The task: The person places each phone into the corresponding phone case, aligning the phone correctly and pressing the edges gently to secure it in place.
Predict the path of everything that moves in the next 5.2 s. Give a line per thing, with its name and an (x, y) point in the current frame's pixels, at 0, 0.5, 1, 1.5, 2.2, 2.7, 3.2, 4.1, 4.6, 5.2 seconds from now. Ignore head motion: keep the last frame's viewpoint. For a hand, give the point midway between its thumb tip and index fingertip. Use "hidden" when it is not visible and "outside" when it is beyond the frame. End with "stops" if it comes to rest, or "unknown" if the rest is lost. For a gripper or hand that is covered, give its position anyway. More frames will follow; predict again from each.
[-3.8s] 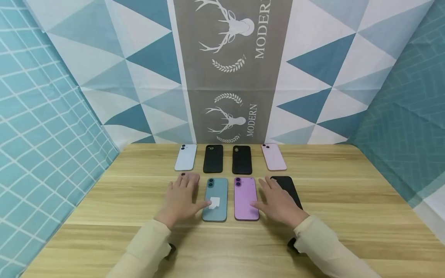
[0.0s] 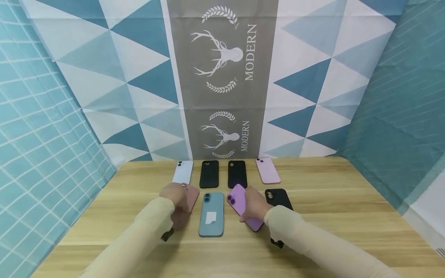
pink phone case: (184, 207) (179, 208) (183, 212) (189, 208) (200, 207) (207, 200) (219, 197) (227, 200) (228, 200) (230, 198)
purple phone: (246, 208) (251, 211) (257, 223) (259, 220) (252, 208) (244, 204) (241, 201) (236, 200) (233, 200) hidden
left hand: (178, 208) (167, 203) (175, 203) (179, 198) (192, 201) (198, 195) (206, 191) (213, 194) (215, 195) (217, 193)
right hand: (239, 210) (248, 206) (260, 212) (258, 213) (252, 205) (248, 199) (246, 197) (244, 196) (241, 195) (237, 193)

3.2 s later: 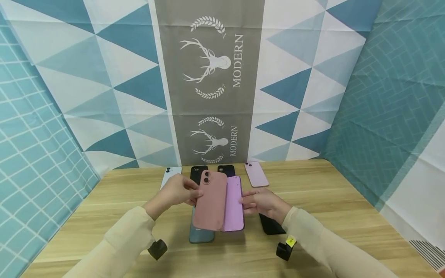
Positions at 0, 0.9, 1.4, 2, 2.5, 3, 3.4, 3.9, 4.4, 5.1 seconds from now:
pink phone case: (210, 201) (218, 203) (219, 203) (221, 201) (220, 196) (223, 190) (219, 187) (222, 184) (226, 184) (226, 185)
left hand: (196, 195) (204, 197) (206, 199) (208, 197) (211, 209) (215, 210) (212, 205) (214, 203) (218, 206) (217, 204)
right hand: (236, 200) (234, 198) (231, 197) (228, 196) (229, 192) (230, 190) (227, 207) (227, 203) stops

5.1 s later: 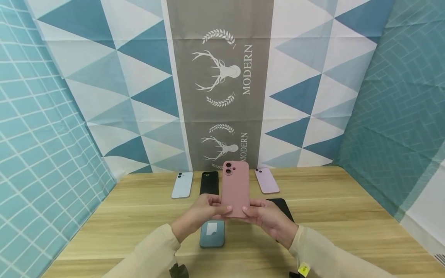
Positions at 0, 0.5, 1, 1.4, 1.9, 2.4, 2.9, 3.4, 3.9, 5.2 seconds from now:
pink phone case: (236, 189) (233, 190) (236, 197) (235, 199) (239, 204) (236, 205) (237, 210) (235, 215) (238, 224) (239, 232)
left hand: (227, 208) (225, 209) (227, 212) (225, 213) (228, 216) (225, 209) (226, 212) (224, 215) (227, 221) (229, 216)

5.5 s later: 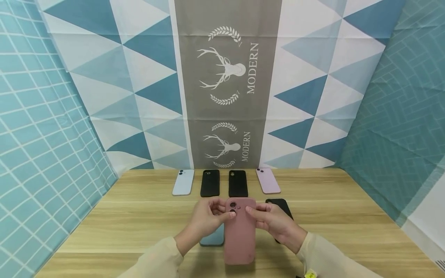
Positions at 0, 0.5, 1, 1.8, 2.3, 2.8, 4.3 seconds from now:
pink phone case: (240, 231) (243, 232) (241, 232) (245, 240) (241, 237) (240, 226) (240, 200)
left hand: (230, 213) (232, 217) (232, 213) (235, 217) (230, 209) (224, 198) (226, 216)
right hand: (241, 209) (243, 207) (242, 210) (244, 209) (243, 206) (243, 218) (243, 211)

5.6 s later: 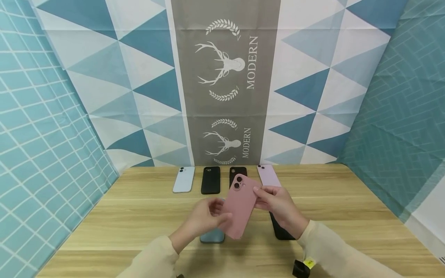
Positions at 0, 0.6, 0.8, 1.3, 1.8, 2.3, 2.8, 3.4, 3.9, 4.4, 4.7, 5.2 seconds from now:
pink phone case: (238, 206) (235, 201) (235, 202) (201, 191) (184, 208) (182, 214) (179, 217) (176, 218) stops
left hand: (225, 212) (229, 209) (228, 210) (197, 201) (182, 216) (181, 219) (177, 222) (174, 221) (201, 220) (216, 224) stops
right hand: (250, 191) (245, 192) (243, 193) (249, 193) (264, 196) (268, 200) (269, 199) (268, 201) (273, 188) (278, 205) (285, 219) (280, 224)

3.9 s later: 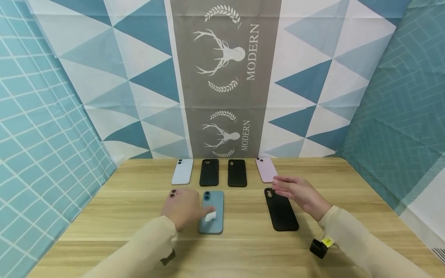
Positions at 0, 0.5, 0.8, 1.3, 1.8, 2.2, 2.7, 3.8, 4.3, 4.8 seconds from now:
teal phone with white sticker: (211, 212) (211, 212) (213, 211) (213, 212) (213, 212) (213, 212) (214, 212) (220, 211) (218, 205) (228, 197)
black phone case: (281, 209) (281, 209) (282, 208) (282, 208) (280, 208) (279, 207) (278, 207) (275, 207) (266, 208) (251, 199)
left hand: (200, 213) (214, 216) (215, 216) (214, 217) (214, 218) (213, 218) (212, 215) (207, 208) (207, 203) (215, 195)
right hand: (271, 182) (277, 199) (283, 212) (278, 217) (274, 216) (274, 216) (273, 215) (277, 202) (267, 199) (255, 192)

